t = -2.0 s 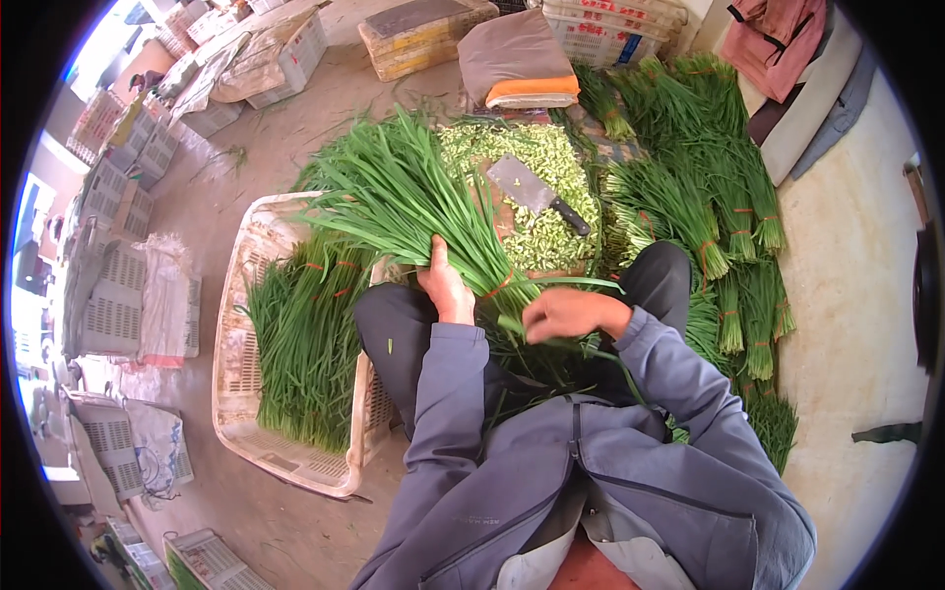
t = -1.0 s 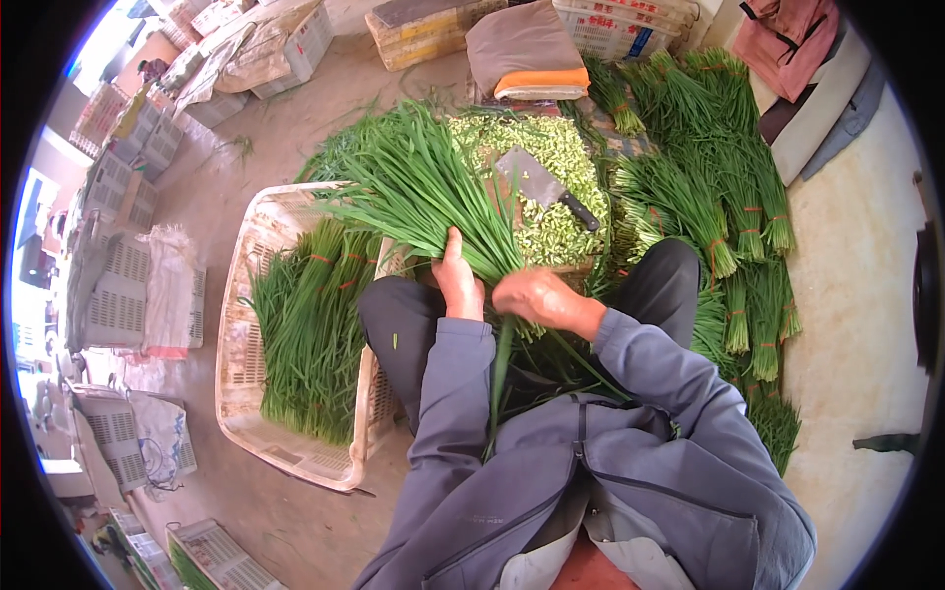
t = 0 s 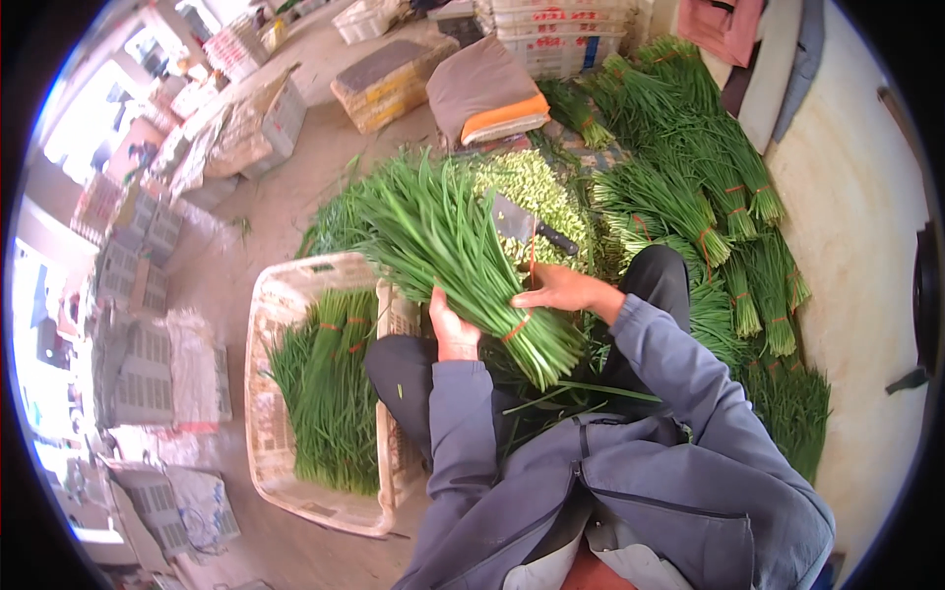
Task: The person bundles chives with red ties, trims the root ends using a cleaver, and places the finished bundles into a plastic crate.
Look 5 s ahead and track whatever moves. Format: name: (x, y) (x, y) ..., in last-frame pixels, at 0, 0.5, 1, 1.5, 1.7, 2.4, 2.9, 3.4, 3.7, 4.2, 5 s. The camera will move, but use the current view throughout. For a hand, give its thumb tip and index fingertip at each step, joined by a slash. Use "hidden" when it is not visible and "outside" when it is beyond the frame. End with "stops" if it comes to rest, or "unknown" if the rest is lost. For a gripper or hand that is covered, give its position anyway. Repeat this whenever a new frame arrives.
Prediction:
chive bundle with red tie: (461, 265) (482, 284) (457, 282) (454, 284) (452, 282) (446, 279) (437, 277) (451, 262) (467, 264) stops
left hand: (433, 277)/(456, 258) (477, 279)/(478, 274) (461, 277)/(452, 275) (452, 277)/(446, 278) (450, 277)/(445, 278) (442, 279)/(441, 274) (443, 278)/(439, 275) (446, 278)/(452, 262) (476, 282)/(471, 264) (496, 287)/(486, 267) (473, 281)/(476, 263)
right hand: (515, 296)/(516, 276) (513, 287)/(519, 276) (530, 369)/(527, 361) (531, 332)/(536, 327) (533, 329)/(538, 324) (531, 316)/(533, 309) (524, 314)/(529, 309) (516, 267)/(518, 260) (483, 237)/(484, 233) (500, 297)/(509, 263) (597, 270)/(588, 258)

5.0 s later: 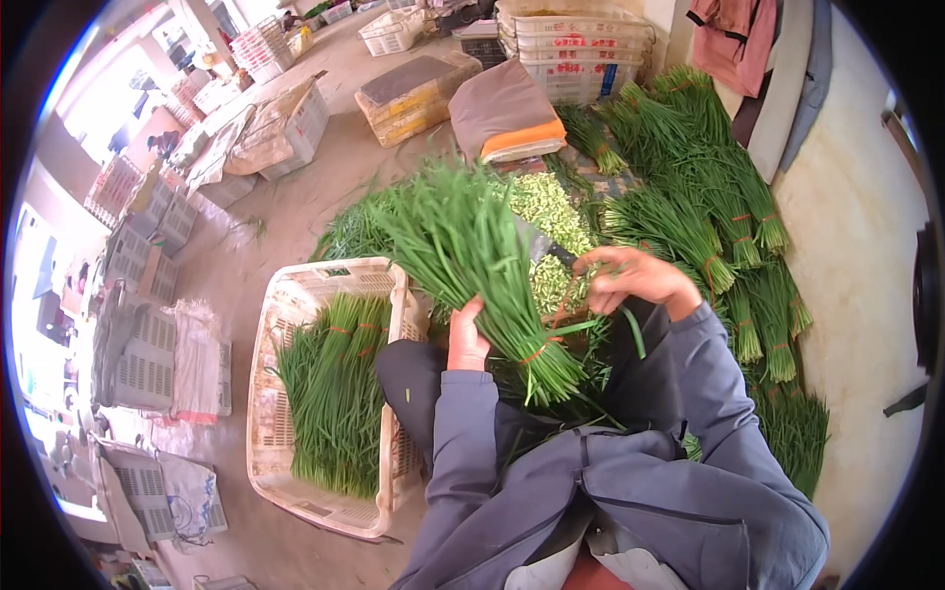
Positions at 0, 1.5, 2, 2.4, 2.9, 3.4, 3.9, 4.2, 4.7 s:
chive bundle with red tie: (484, 277) (480, 290) (466, 293) (439, 281) (423, 295) (395, 301) (368, 280) (379, 298) (400, 305)
left hand: (483, 294)/(487, 277) (480, 296)/(469, 286) (448, 294)/(445, 287) (412, 287)/(424, 278) (379, 291)/(393, 280) (347, 299)/(363, 283) (315, 292)/(328, 270) (327, 306)/(343, 281) (340, 308)/(355, 287)
right hand: (603, 286)/(594, 275) (502, 290)/(495, 273) (603, 219)/(603, 212) (484, 341)/(487, 326) (512, 352)/(529, 357) (587, 382)/(588, 380) (442, 322)/(439, 348) (487, 369)/(482, 363) (565, 241)/(563, 244)

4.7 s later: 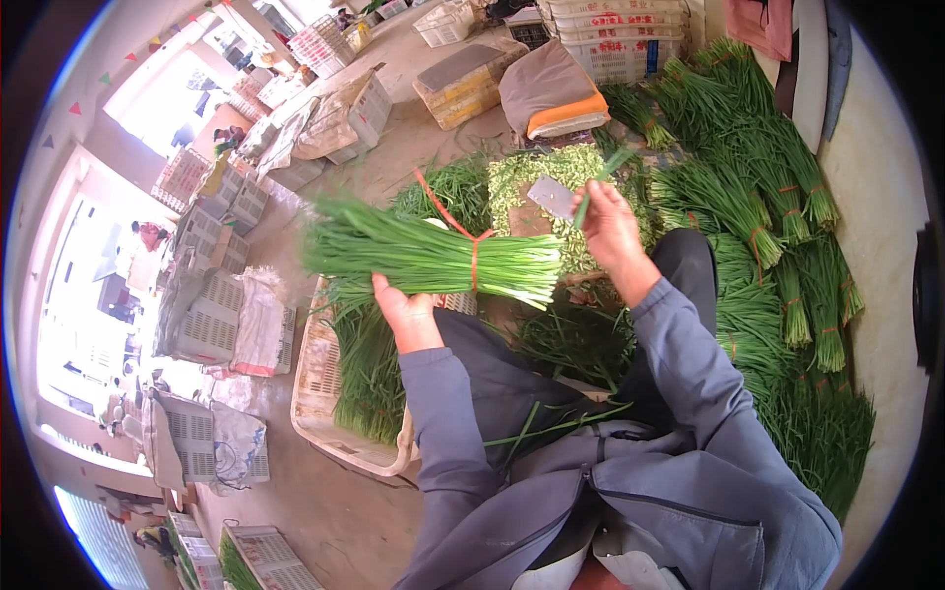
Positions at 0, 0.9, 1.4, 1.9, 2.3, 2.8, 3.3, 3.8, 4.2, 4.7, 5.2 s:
chive bundle with red tie: (425, 257) (473, 232) (286, 284) (348, 309) (360, 305) hidden hidden hidden hidden (350, 325) (350, 325)
chive bundle with red tie: hidden hidden hidden hidden hidden (703, 514) (684, 530) (788, 379) (583, 204) (467, 264) (475, 266)
cleaver with black handle: (561, 201) (561, 201) (561, 201) (561, 201) (561, 201) (561, 201) (561, 201) (561, 201) (560, 203) (558, 206) (577, 177)
left hand: (371, 258)/(386, 241) (502, 271)/(474, 236) (306, 309)/(282, 285) (373, 300)/(359, 303) (383, 302)/(369, 300) (420, 284)/(411, 279) (417, 282)/(412, 281) (529, 235)/(509, 182) (584, 202)/(560, 127) (530, 248)/(507, 216) (559, 244)/(527, 214)
right hand: (572, 191)/(570, 195) (546, 202)/(524, 219) (384, 234)/(386, 275) (536, 272)/(527, 291) (532, 284)/(521, 292) (731, 475)/(723, 481) (665, 522)/(673, 554) (798, 392)/(789, 376) (610, 171)/(576, 202) (586, 230)/(588, 222) (596, 215)/(605, 210)

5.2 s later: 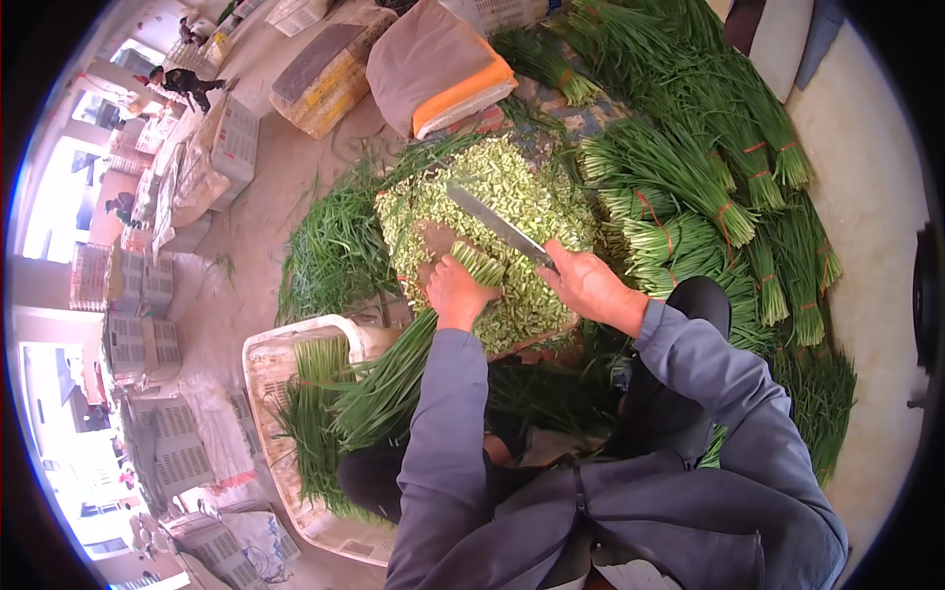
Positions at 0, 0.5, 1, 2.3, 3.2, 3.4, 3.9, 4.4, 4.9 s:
chive bundle with red tie: (408, 354) (406, 357) (420, 352) (443, 328) (430, 364) (421, 357) (405, 348) (406, 348) (424, 346)
cleaver with black handle: (509, 233) (506, 263) (510, 247) (505, 229) stops
left hand: (499, 292)/(449, 259) (494, 286)/(460, 263) (492, 274)/(478, 259) (425, 407)/(435, 364) (429, 354)/(451, 332) (425, 351)/(440, 330) (430, 344)/(429, 325) (421, 343)/(427, 324) (415, 342)/(421, 323)
right hand: (543, 274)/(555, 262) (541, 294)/(552, 282) (542, 270)/(540, 261) (468, 377)/(452, 330) (502, 418)/(502, 409) (516, 442)/(516, 438) (490, 389)/(484, 387) (484, 398)/(484, 392) (550, 421)/(558, 406)

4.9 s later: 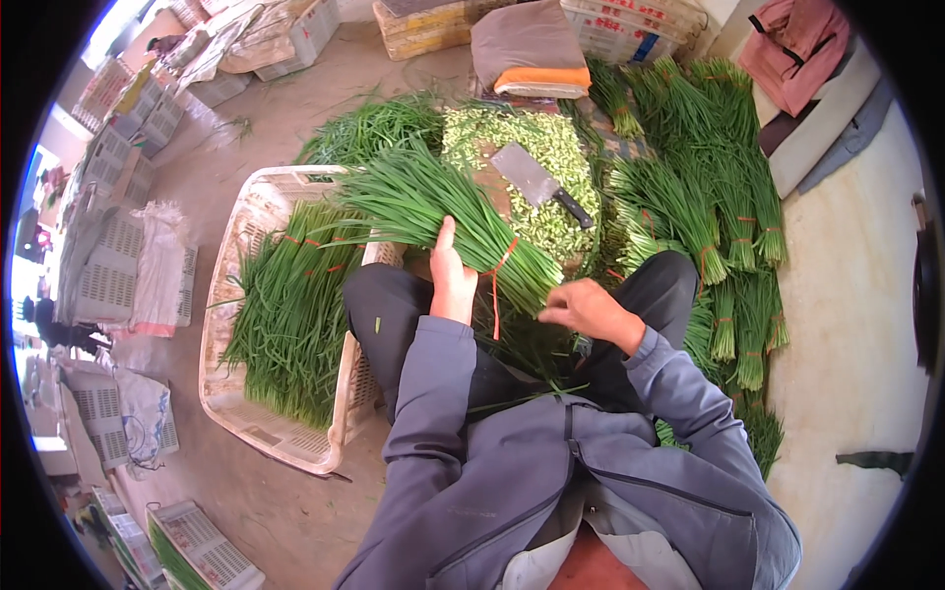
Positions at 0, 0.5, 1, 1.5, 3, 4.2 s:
chive bundle with red tie: (455, 221) (428, 223) (423, 226) (430, 214) (501, 211) (540, 259)
left hand: (446, 217)/(454, 209) (415, 215)/(426, 205) (406, 218)/(421, 203) (415, 211)/(432, 195) (518, 258)/(499, 225) (526, 289)/(522, 263)
right hand: (545, 324)/(554, 314) (561, 378)/(555, 365) (526, 308)/(519, 321) (522, 339)/(519, 353) (533, 194)/(531, 198) (585, 182)/(581, 169)

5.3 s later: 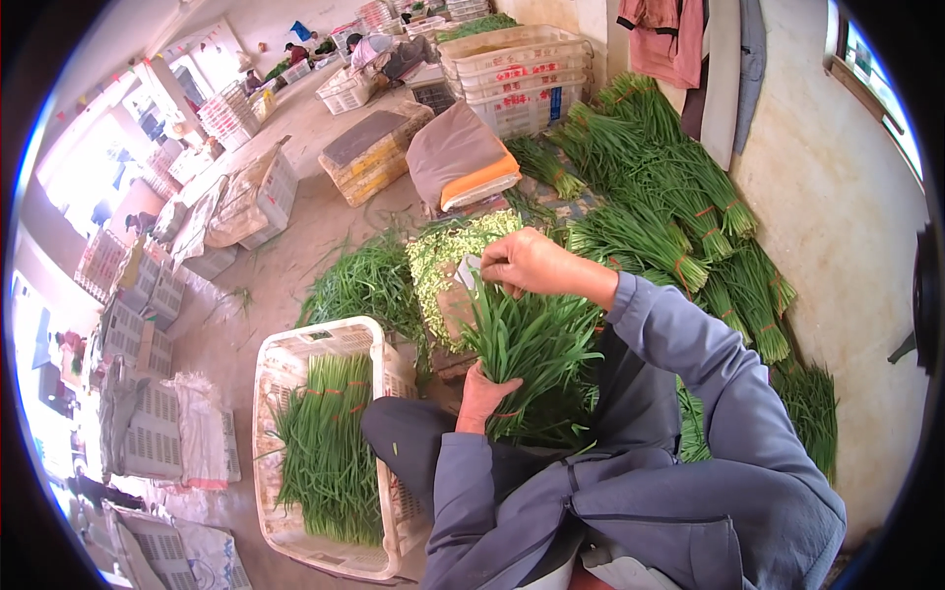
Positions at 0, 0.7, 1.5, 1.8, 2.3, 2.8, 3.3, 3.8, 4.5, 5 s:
chive bundle with red tie: (524, 354) (526, 350) (497, 329) (496, 337) (491, 331) (493, 333) (455, 335) (463, 334) (467, 340) (474, 340)
left hand: (520, 378)/(507, 358) (517, 377)/(506, 358) (501, 378)/(486, 350) (501, 381)/(486, 349) (496, 378)/(481, 348) (490, 379)/(472, 346) (462, 357)/(458, 336) (447, 356)/(443, 338) (470, 358)/(463, 338) (480, 360)/(474, 342)
right hand: (485, 276)/(486, 273) (507, 310)/(504, 309) (552, 304)/(551, 298) (504, 308)/(500, 294) (557, 402)/(546, 401) (551, 228)/(546, 247) (561, 391)/(533, 357) (488, 319)/(490, 311) (464, 325)/(468, 320) (457, 307)/(456, 305)

